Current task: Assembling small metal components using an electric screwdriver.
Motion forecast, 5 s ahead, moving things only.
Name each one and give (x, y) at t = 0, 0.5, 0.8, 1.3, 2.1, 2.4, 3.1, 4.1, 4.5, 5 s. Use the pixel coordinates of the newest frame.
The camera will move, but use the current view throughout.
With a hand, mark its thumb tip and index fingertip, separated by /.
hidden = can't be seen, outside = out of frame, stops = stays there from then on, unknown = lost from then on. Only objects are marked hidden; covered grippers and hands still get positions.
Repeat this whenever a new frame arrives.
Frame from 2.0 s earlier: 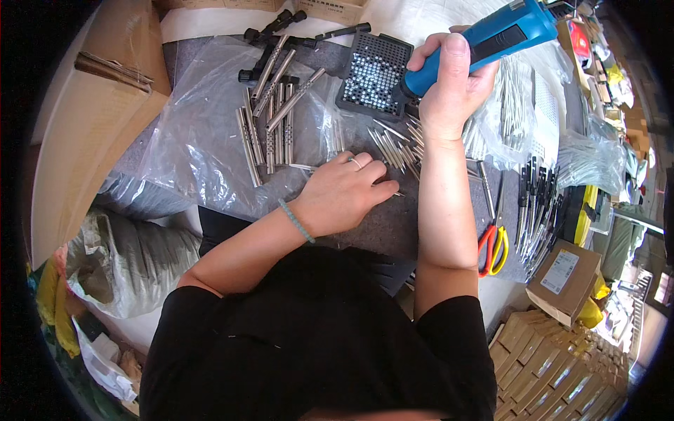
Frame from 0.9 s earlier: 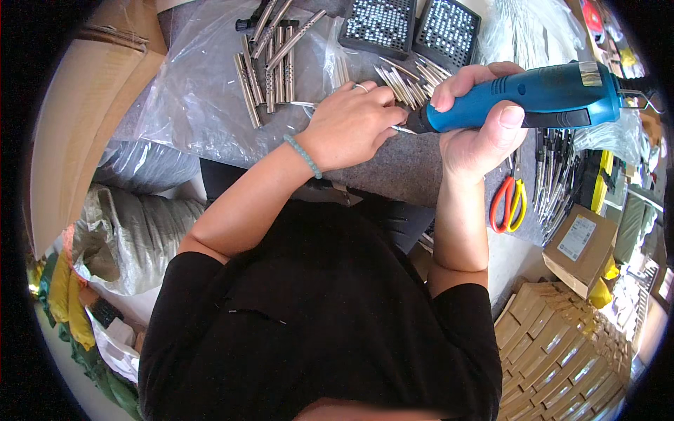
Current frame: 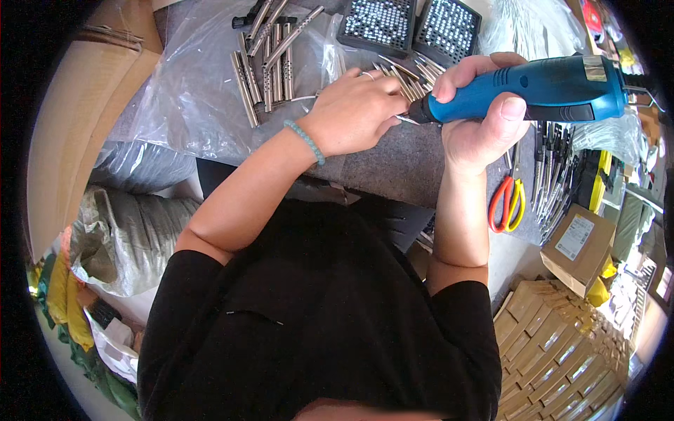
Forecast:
blue electric screwdriver: (523, 92) (522, 90) (522, 81) (577, 67) (543, 5) (551, 26) (541, 36) (540, 43) (544, 48) (558, 87)
left hand: (391, 120)/(396, 114) (389, 123)/(393, 114) (392, 120)/(393, 112) (388, 125)/(399, 119) (396, 128)/(404, 111) (404, 103)/(398, 76) (403, 96)/(397, 77) (395, 100)/(395, 91) (394, 100)/(393, 87) (389, 122)/(392, 112)
right hand: (499, 96)/(494, 53) (486, 99)/(482, 54) (490, 95)/(475, 48) (599, 83)/(554, 29) (562, 11)/outside (588, 57)/outside (587, 74)/outside (556, 73)/(498, 10) (575, 90)/(500, 7) (572, 112)/(517, 45)

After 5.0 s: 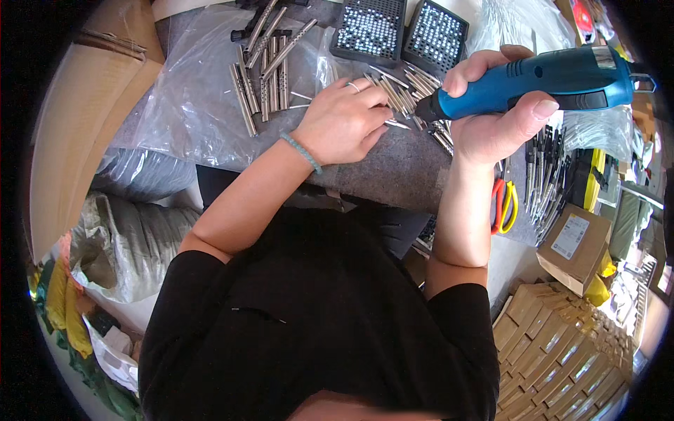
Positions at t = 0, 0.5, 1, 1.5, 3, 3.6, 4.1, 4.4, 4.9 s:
blue electric screwdriver: (530, 84) (507, 80) (497, 77) (499, 75) hidden hidden hidden hidden hidden
perforated steel tube with thin rods: (355, 112) (350, 108) (349, 108) (349, 108) (351, 114) (339, 127) (346, 126) (345, 128) (363, 124)
black plastic sleeve: (260, 34) (260, 34) (260, 34) (260, 34) (218, 45) (210, 74) (228, 75) (275, 82) (309, 91)
left hand: (381, 130)/(383, 120) (381, 119)/(383, 110) (383, 120)/(381, 107) (382, 120)/(380, 109) (220, 48)/(220, 38) (227, 86)/(238, 71) (242, 90)/(255, 73) (288, 105)/(296, 82) (328, 102)/(332, 97)
right hand: (550, 108)/(498, 49) (526, 105)/(486, 46) (513, 99)/(479, 45) (515, 103)/(470, 40) (360, 69)/(362, 49) (318, 125)/(318, 114) (329, 128)/(332, 117) (326, 127)/(331, 113) (354, 133)/(364, 114)

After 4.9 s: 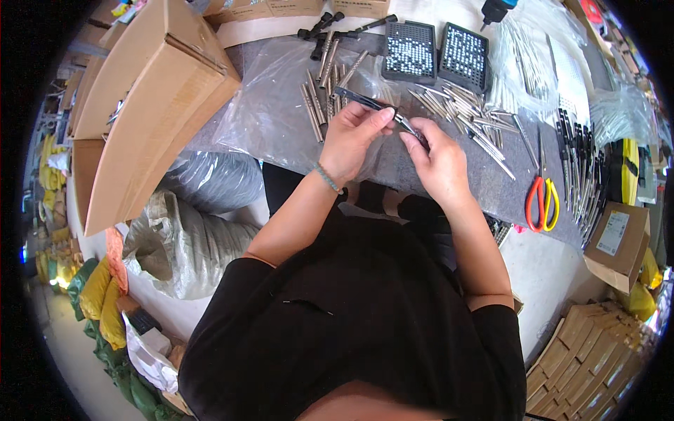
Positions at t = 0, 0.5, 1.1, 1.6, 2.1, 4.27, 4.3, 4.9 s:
perforated steel tube with thin rods: (414, 132) (418, 139) (405, 135) (402, 135) (399, 128) hidden hidden hidden
black plastic sleeve: hidden hidden hidden hidden hidden (308, 32) (312, 34) (355, 26)
left hand: (384, 113)/(386, 111) (382, 113)/(397, 112) (380, 118)/(401, 118) (382, 122)/(401, 120) (372, 116)/(391, 111) (322, 45)/(321, 47) (320, 35)/(318, 39) (368, 33)/(365, 24)
right hand: (407, 140)/(414, 124) (410, 141)/(411, 129) (402, 140)/(396, 132) (395, 140)/(392, 147) (391, 134)/(400, 120) (449, 111)/(447, 93) (426, 108)/(423, 91) (522, 76)/(519, 73)

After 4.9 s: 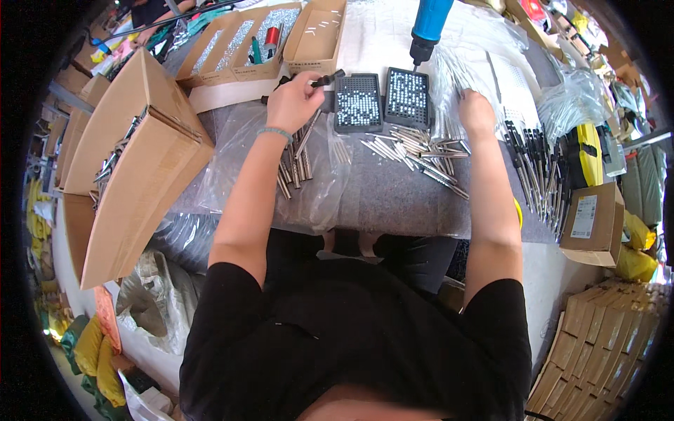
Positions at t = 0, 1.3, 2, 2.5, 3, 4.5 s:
black plastic sleeve: (307, 86) (358, 157) (334, 163) (341, 167) (338, 166) (373, 195)
pair of thin metal rods: (464, 93) (387, 152) (374, 164) (375, 160) (372, 176) (422, 179)
left hand: (319, 92)/(316, 83) (381, 150)/(392, 148) (357, 153)/(368, 152) (348, 151)/(362, 143) (326, 147)/(345, 133) (347, 158)/(350, 145)
right hand: (464, 99)/(462, 97) (399, 178)/(397, 174) (387, 176)/(385, 169) (391, 175)/(392, 170) (390, 195)/(394, 190) (435, 196)/(438, 191)

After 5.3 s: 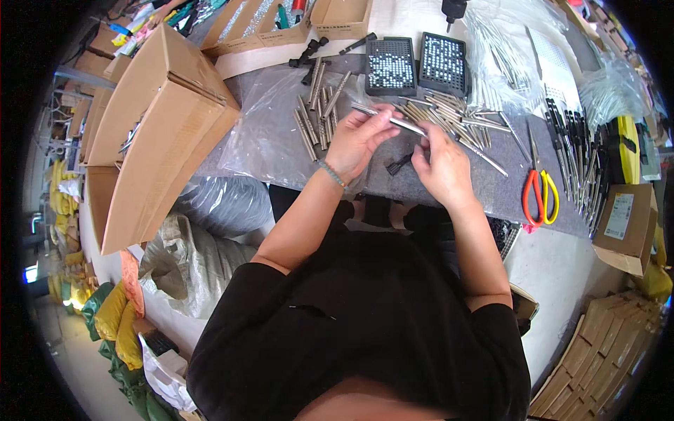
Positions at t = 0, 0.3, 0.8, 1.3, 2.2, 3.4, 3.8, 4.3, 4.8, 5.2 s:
black plastic sleeve: (401, 163) (401, 163) (401, 163) (401, 163) (401, 163) hidden hidden (399, 151) (413, 115) (413, 115)
pair of thin metal rods: (405, 125) (405, 127) (406, 131) (408, 130) (401, 131) (347, 125) (354, 120) (332, 135) (345, 139) (345, 146)
perforated steel tube: (392, 120) (393, 121) (401, 129) (402, 126) (407, 134) (387, 136) (391, 133) (365, 140) (382, 147) (384, 150)
left hand: (380, 113)/(391, 108) (378, 111)/(387, 110) (398, 122)/(405, 120) (393, 119)/(401, 116) (353, 97)/(380, 96) (381, 134)/(390, 125) (385, 141)/(392, 139) (374, 151)/(376, 138) (395, 156)/(399, 144) (400, 160)/(404, 147)
right hand: (418, 147)/(424, 128) (424, 144)/(424, 135) (424, 156)/(427, 126) (430, 153)/(437, 139) (416, 155)/(423, 144) (419, 159)/(428, 144) (416, 156)/(422, 147) (408, 154)/(411, 137) (414, 161)/(416, 151) (416, 160)/(418, 152)

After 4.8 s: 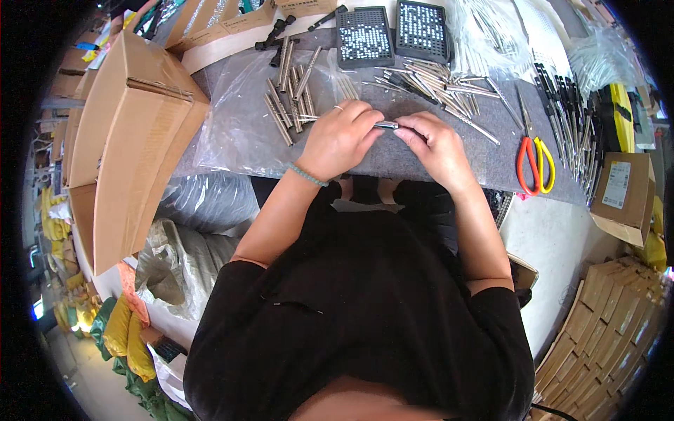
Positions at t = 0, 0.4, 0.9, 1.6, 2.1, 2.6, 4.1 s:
short steel pin: hidden hidden hidden (414, 113) (403, 127) stops
left hand: (378, 132)/(380, 119) (383, 135)/(387, 121) (381, 136)/(395, 127) (386, 133)/(397, 124) (385, 132)/(397, 120) stops
right hand: (399, 135)/(399, 124) (400, 134)/(401, 125) (418, 113)/(419, 102) (421, 124)/(421, 118) (413, 131)/(414, 120) stops

